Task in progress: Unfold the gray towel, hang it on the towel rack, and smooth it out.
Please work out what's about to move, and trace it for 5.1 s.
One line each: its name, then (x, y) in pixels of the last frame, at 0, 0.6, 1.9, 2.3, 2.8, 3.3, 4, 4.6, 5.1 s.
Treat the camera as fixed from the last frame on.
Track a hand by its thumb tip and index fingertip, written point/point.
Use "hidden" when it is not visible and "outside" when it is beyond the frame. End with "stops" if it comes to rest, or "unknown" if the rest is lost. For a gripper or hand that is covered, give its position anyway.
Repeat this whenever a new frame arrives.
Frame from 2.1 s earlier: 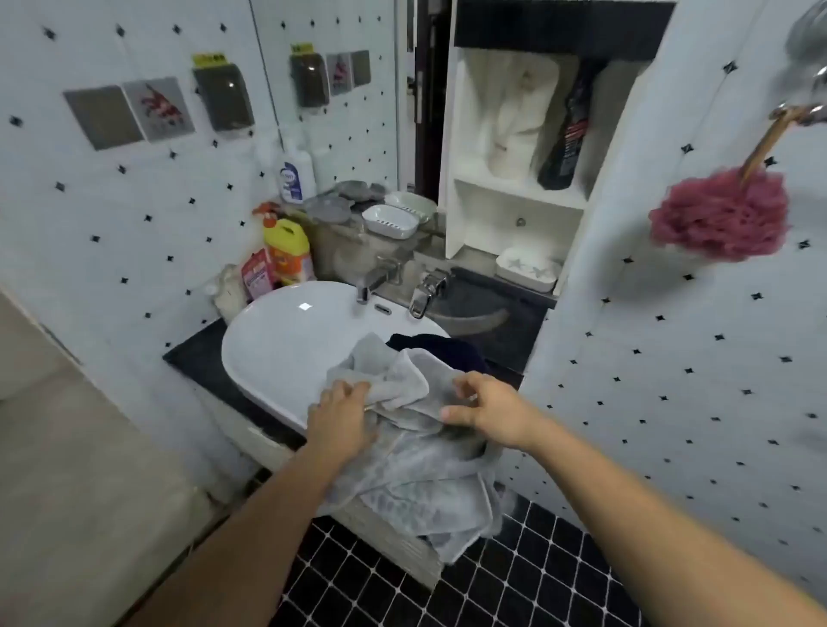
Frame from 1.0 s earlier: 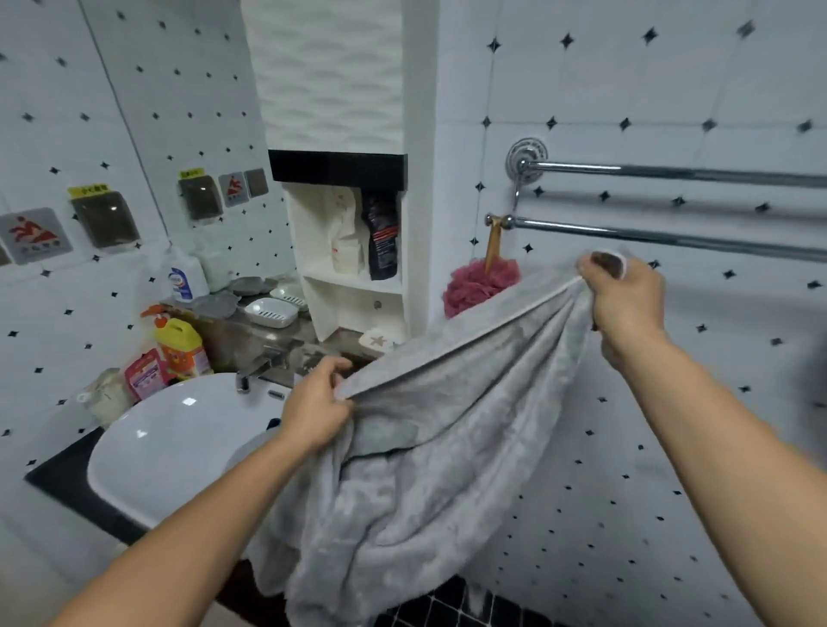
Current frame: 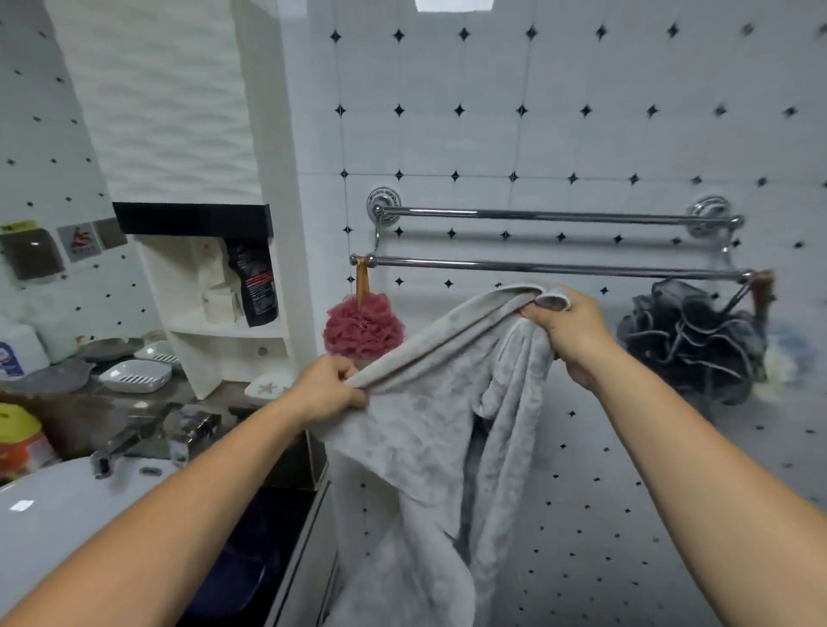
gray towel: (446, 452) (489, 495) (451, 501) (454, 508) (464, 523) (462, 522) (461, 525) (504, 522) (453, 536)
left hand: (365, 406)/(359, 394) (395, 338)/(390, 343) (459, 364)/(475, 372) (465, 401)/(465, 385) (470, 404)/(480, 393) (472, 406)/(478, 401) (493, 394)/(496, 396) (411, 536)/(375, 529) (361, 368)/(359, 385)
right hand: (521, 305)/(526, 303) (603, 354)/(614, 357) (487, 379)/(471, 360) (497, 382)/(505, 367) (493, 381)/(489, 373) (496, 388)/(493, 379) (492, 411)/(489, 402) (574, 384)/(570, 380) (561, 446)/(560, 445)

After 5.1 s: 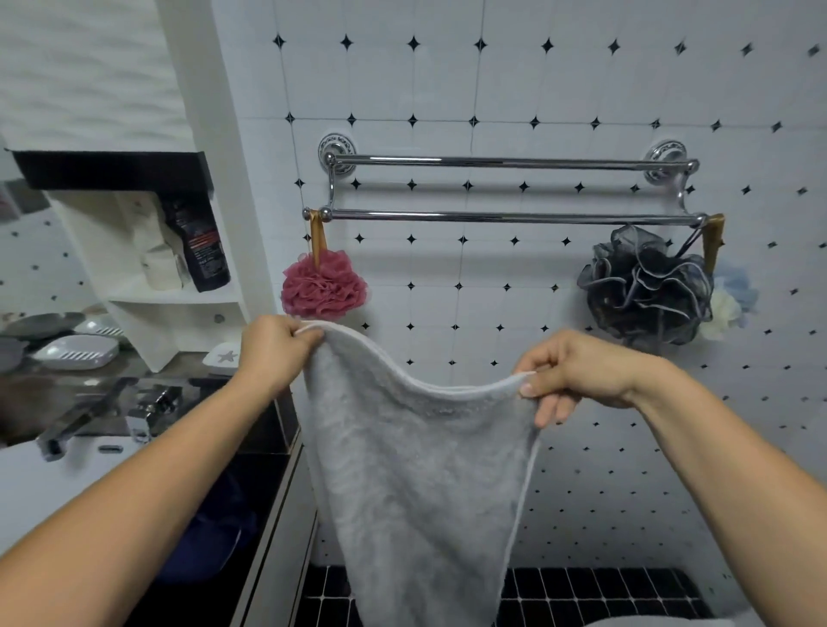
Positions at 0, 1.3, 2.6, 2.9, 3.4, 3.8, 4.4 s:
gray towel: (420, 485) (464, 459) (496, 265) (499, 243) (488, 238) stops
left hand: (320, 329)/(319, 346) (366, 306)/(360, 316) (401, 175)/(402, 176) (409, 163)/(411, 145) (408, 160)/(399, 153) (403, 167)/(398, 153) (404, 171)/(416, 175)
right hand: (522, 392)/(521, 391) (580, 340)/(578, 343) (590, 180)/(601, 174) (596, 154)/(608, 157) (591, 152)/(602, 157) (596, 160)/(624, 147) (603, 157)/(580, 181)

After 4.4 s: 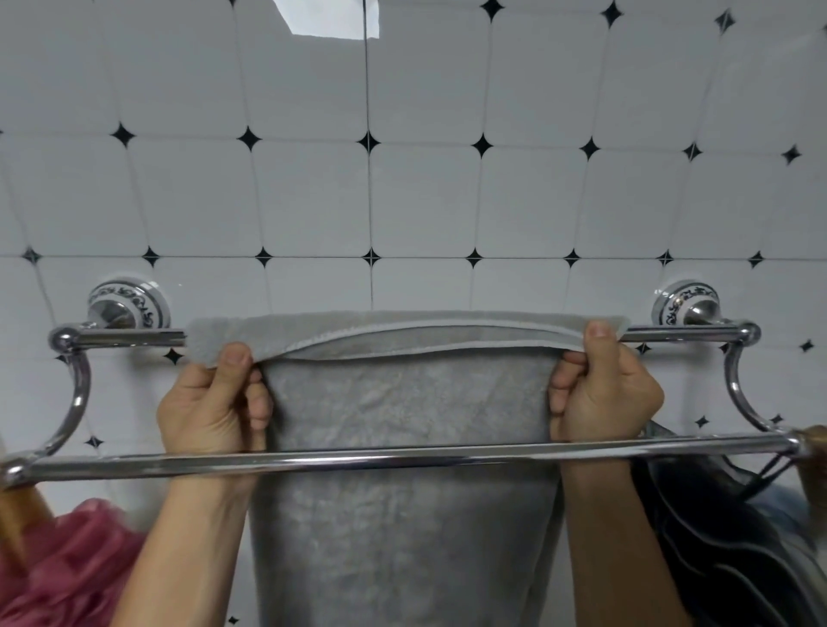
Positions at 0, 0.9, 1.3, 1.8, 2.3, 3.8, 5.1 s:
gray towel: (407, 485) (420, 478) (420, 467) (413, 469) (404, 503) (419, 550) (419, 553)
left hand: (241, 345)/(249, 363) (268, 562)/(272, 544) outside outside (254, 512)/(255, 508) (248, 345)/(256, 315) (196, 308)/(189, 321)
right hand: (597, 320)/(562, 362) (540, 528)/(539, 570) outside outside (538, 589)/(535, 577) (657, 383)/(634, 363) (659, 361)/(672, 360)

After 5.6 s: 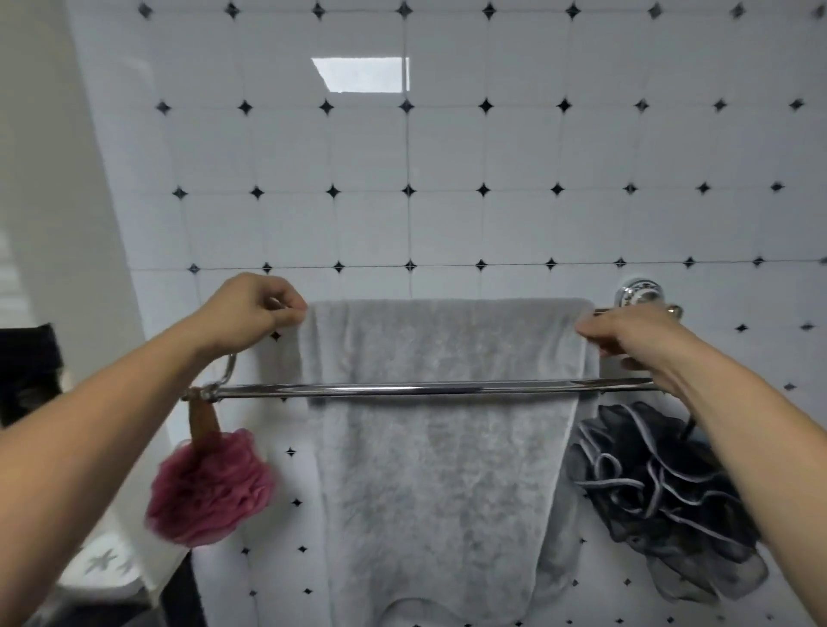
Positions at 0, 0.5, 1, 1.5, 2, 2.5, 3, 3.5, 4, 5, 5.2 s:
gray towel: (442, 452) (447, 453) (431, 444) (384, 443) (397, 444) (408, 430) (398, 419) (405, 429) (423, 447) (437, 450) (432, 447)
left hand: (300, 321)/(302, 315) (274, 300)/(285, 299) (324, 336)/(304, 345) (258, 339)/(247, 340) (268, 333)/(240, 322) (521, 498)/(499, 502) (519, 507)/(517, 507) (560, 505)/(559, 505) (531, 341)/(534, 340) (543, 259)/(544, 262) (535, 296)/(532, 289)
right hand: (575, 325)/(584, 334) (587, 300)/(594, 317) (530, 358)/(572, 362) (518, 344)/(525, 342) (544, 343)/(551, 342) (530, 563)/(536, 548) (540, 585)/(533, 583) (549, 595)/(551, 625) (545, 598)/(540, 600) (545, 623)/outside outside

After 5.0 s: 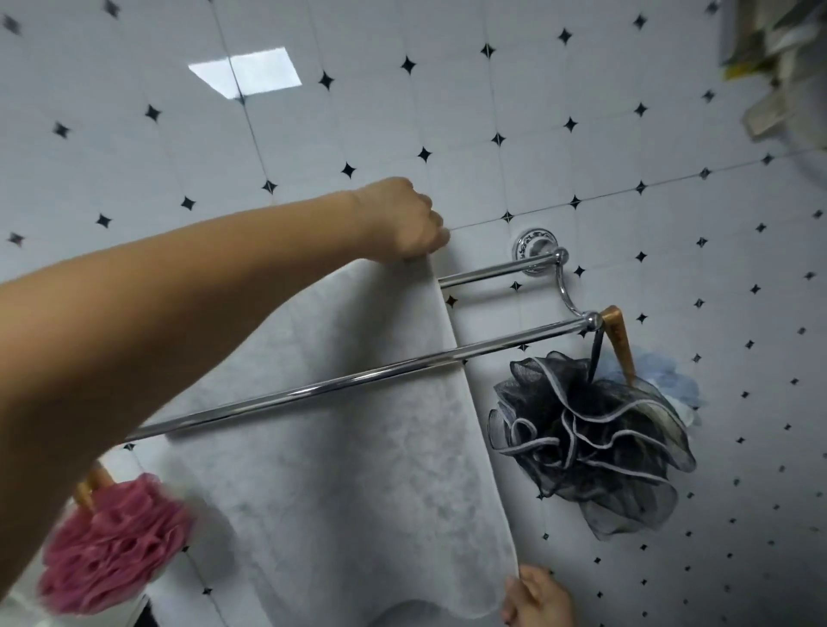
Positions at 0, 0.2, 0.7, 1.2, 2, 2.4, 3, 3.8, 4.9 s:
gray towel: (355, 446) (354, 444) (354, 440) (342, 440) (350, 413) (346, 423) (322, 464) (326, 453) (341, 464)
left hand: (417, 229)/(423, 232) (421, 268)/(421, 262) (391, 264)/(374, 280) (147, 364)/(163, 364) outside outside (256, 525)/(251, 529) (166, 370)/(137, 363) (168, 328)/(183, 325)
right hand: (506, 588)/(497, 597) (508, 597)/(503, 611) (502, 589)/(499, 588) (498, 552)/(490, 548) (485, 591)/(487, 602) (481, 595)/(485, 588) (429, 418)/(444, 421) (446, 310)/(460, 299) (454, 289)/(455, 283)

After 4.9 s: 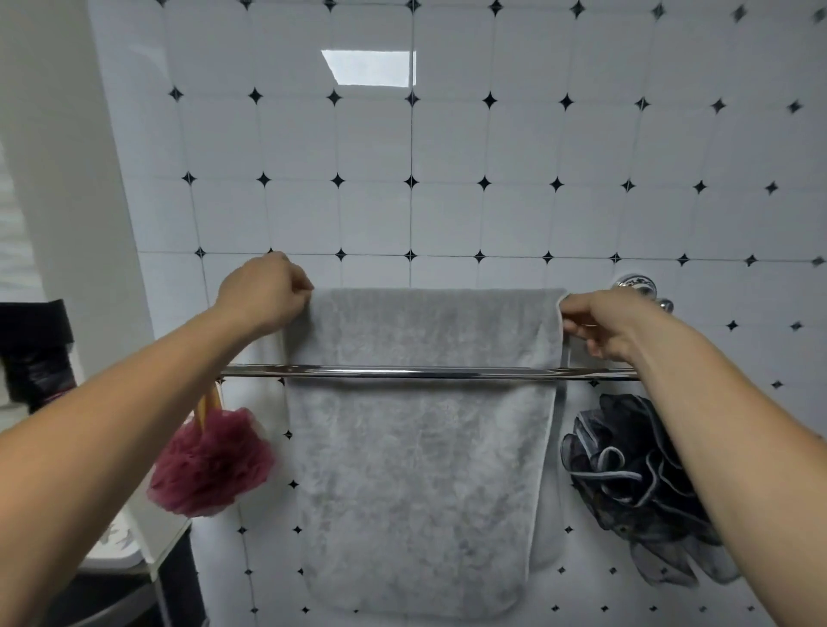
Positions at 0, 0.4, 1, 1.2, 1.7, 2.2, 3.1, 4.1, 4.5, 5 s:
gray towel: (424, 446) (425, 440) (422, 432) (434, 427) (429, 444) (425, 443) (429, 414) (434, 396) stops
left hand: (301, 286)/(310, 287) (275, 276)/(273, 284) (297, 299)/(291, 300) (299, 304)/(289, 304) (303, 292)/(305, 290) (307, 287)/(311, 293) (358, 454)/(348, 443) (309, 557)/(288, 553) (348, 532)/(323, 516) (343, 540)/(321, 544)
right hand: (558, 313)/(563, 308) (591, 310)/(589, 299) (550, 316)/(567, 317) (567, 292)/(581, 297) (537, 305)/(545, 298) (529, 304)/(531, 294) (500, 462)/(506, 456) (513, 553)/(527, 542) (519, 558)/(535, 563) (532, 518)/(516, 520)

